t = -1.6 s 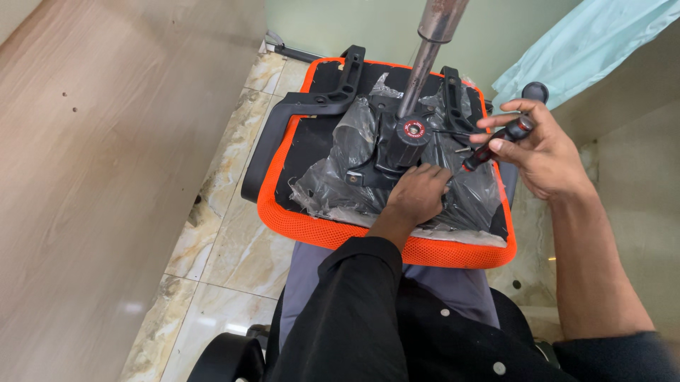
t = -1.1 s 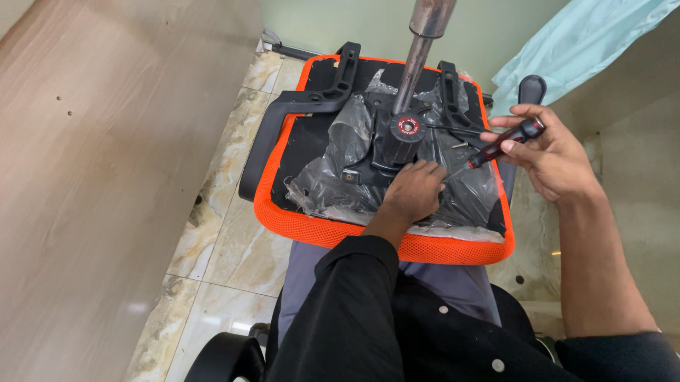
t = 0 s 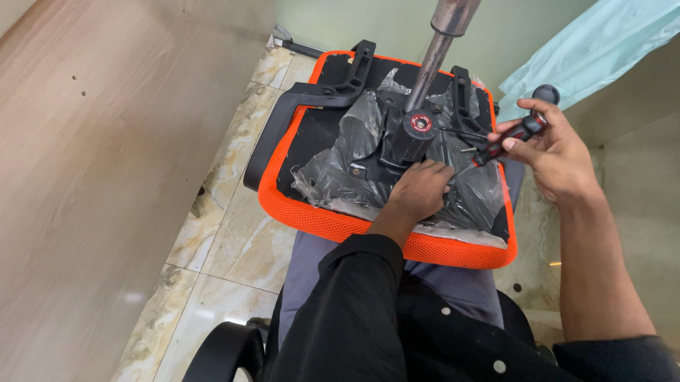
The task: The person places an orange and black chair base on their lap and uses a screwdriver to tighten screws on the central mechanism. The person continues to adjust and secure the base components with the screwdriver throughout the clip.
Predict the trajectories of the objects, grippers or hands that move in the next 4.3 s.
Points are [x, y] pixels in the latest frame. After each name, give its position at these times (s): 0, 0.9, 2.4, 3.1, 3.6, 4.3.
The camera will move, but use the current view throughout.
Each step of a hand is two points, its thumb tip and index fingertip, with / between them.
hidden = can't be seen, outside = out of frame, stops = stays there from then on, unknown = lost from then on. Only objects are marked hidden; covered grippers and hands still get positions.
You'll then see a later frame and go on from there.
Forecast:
right hand: [510, 143]/[522, 105] [514, 144]/[530, 112] [507, 146]/[527, 118] [510, 145]/[522, 113] [512, 143]/[528, 114] [508, 138]/[534, 125]

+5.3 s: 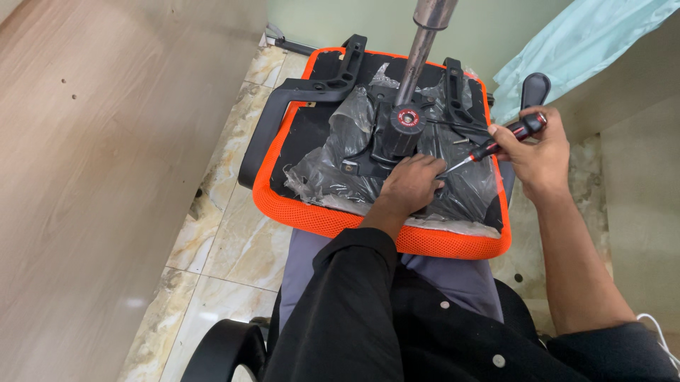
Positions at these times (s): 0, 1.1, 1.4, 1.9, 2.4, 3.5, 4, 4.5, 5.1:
red and black screwdriver: [496, 143] [494, 145] [489, 140] [487, 137] [489, 135] [476, 137] [474, 139] [458, 139] [616, 28]
left hand: [439, 184]/[440, 172] [440, 183]/[440, 173] [436, 182]/[441, 171] [434, 183]/[441, 171] [435, 165]/[446, 150] [418, 114]/[418, 108] [420, 114]/[423, 109] [417, 119]/[422, 120] [420, 114]/[421, 111]
right hand: [496, 130]/[522, 117] [474, 150]/[481, 145] [478, 152]/[483, 133] [475, 149]/[479, 126] [465, 141]/[471, 139] [457, 144]/[464, 140] [453, 146]/[462, 141] [444, 150]/[447, 148] [571, 36]/[590, 10]

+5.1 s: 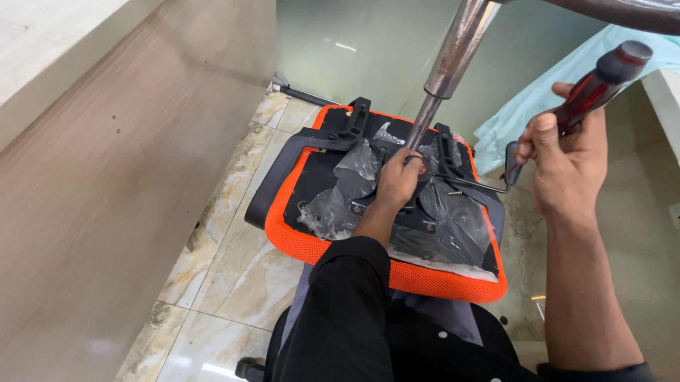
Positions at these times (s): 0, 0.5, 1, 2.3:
red and black screwdriver: [574, 111] [591, 78] [611, 81] [493, 126]
orange and black chair seat with metal base: [389, 193] [393, 195] [392, 195] [402, 202]
left hand: [417, 161]/[417, 158] [416, 159]/[415, 156] [414, 159]/[413, 156] [428, 170]/[428, 162]
right hand: [540, 115]/[554, 95] [568, 82]/[577, 60] [587, 81]/[586, 77] [483, 125]/[491, 114]

